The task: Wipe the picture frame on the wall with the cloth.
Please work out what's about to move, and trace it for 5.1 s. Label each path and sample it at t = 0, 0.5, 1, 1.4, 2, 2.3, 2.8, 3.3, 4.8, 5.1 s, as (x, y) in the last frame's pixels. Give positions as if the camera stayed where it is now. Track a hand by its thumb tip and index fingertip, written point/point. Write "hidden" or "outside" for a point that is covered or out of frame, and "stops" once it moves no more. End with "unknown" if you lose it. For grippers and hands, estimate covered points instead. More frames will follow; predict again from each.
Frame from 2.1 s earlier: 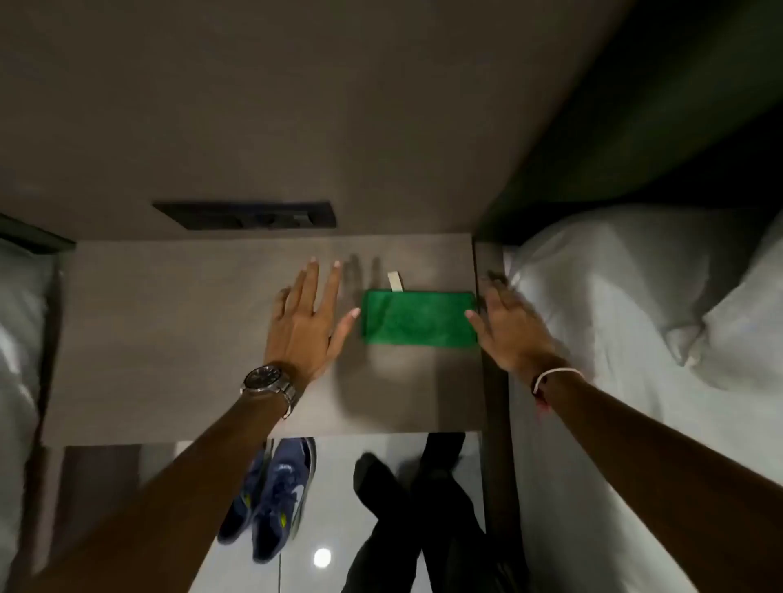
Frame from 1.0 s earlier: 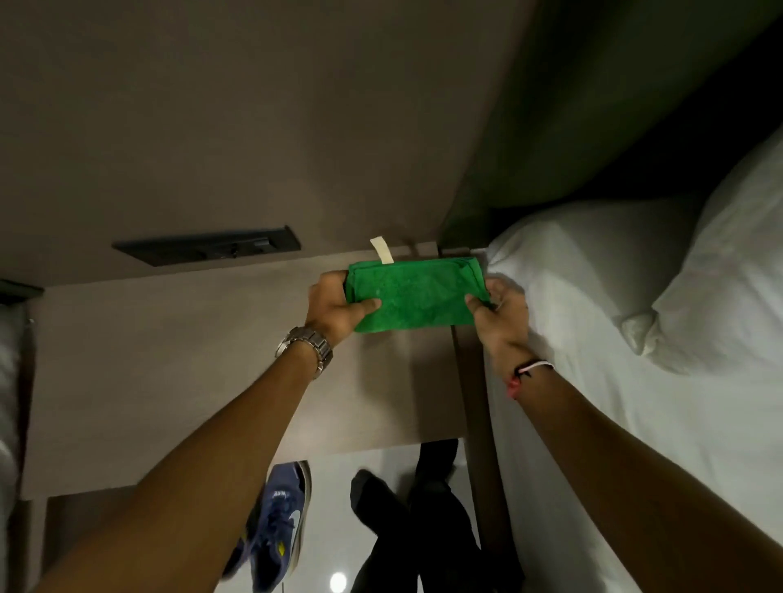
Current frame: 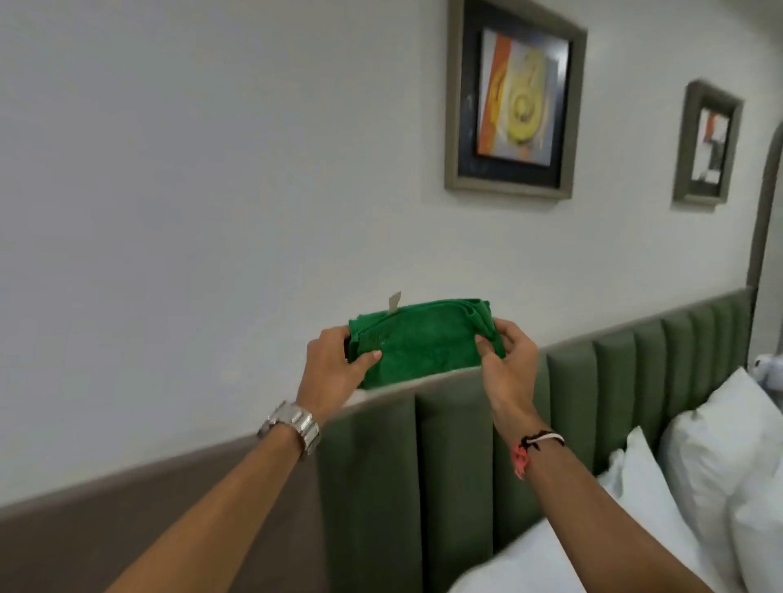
green folded cloth: (423, 341) (471, 222) (477, 133) (470, 140) (468, 134) (470, 134) (469, 179) (475, 210) (473, 204) (472, 202)
left hand: (381, 355)/(377, 347) (380, 167)/(353, 139) (434, 91)/(439, 13) (452, 97)/(465, 29) (454, 96)/(467, 24) (454, 96)/(467, 23) (459, 104)/(466, 20) (461, 118)/(468, 31) (463, 115)/(470, 31) (464, 107)/(470, 32)
right hand: (481, 334)/(481, 317) (496, 170)/(482, 154) (502, 91)/(501, 74) (478, 114)/(486, 88) (459, 111)/(480, 69) (445, 125)/(477, 74) (440, 176)/(475, 124) (449, 206)/(471, 163) (447, 185)/(479, 147) (446, 174)/(478, 139)

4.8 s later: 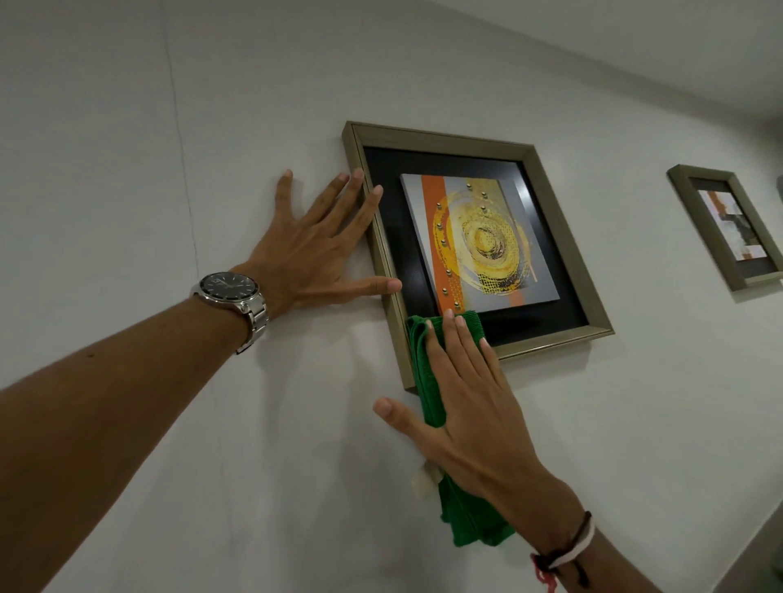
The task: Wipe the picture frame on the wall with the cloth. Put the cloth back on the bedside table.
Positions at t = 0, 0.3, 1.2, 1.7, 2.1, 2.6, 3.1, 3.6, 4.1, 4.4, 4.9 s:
green folded cloth: (448, 428) (447, 419) (453, 443) (462, 449) (505, 422) (475, 431) (478, 433) (446, 451) outside outside hidden
left hand: (394, 279)/(375, 177) (392, 268)/(375, 177) (390, 269)/(375, 177) (392, 269)/(375, 178) (392, 270)/(374, 178) (394, 269)/(374, 179) (390, 271)/(361, 194) (363, 400)/(319, 283) unknown
right hand: (387, 406)/(436, 316) (384, 382)/(432, 302) (387, 403)/(438, 311) (408, 397)/(444, 329) (464, 386)/(489, 331) (434, 390)/(447, 341) (459, 352)/(483, 329) (384, 349)/(394, 338) outside/(4, 533) outside unknown

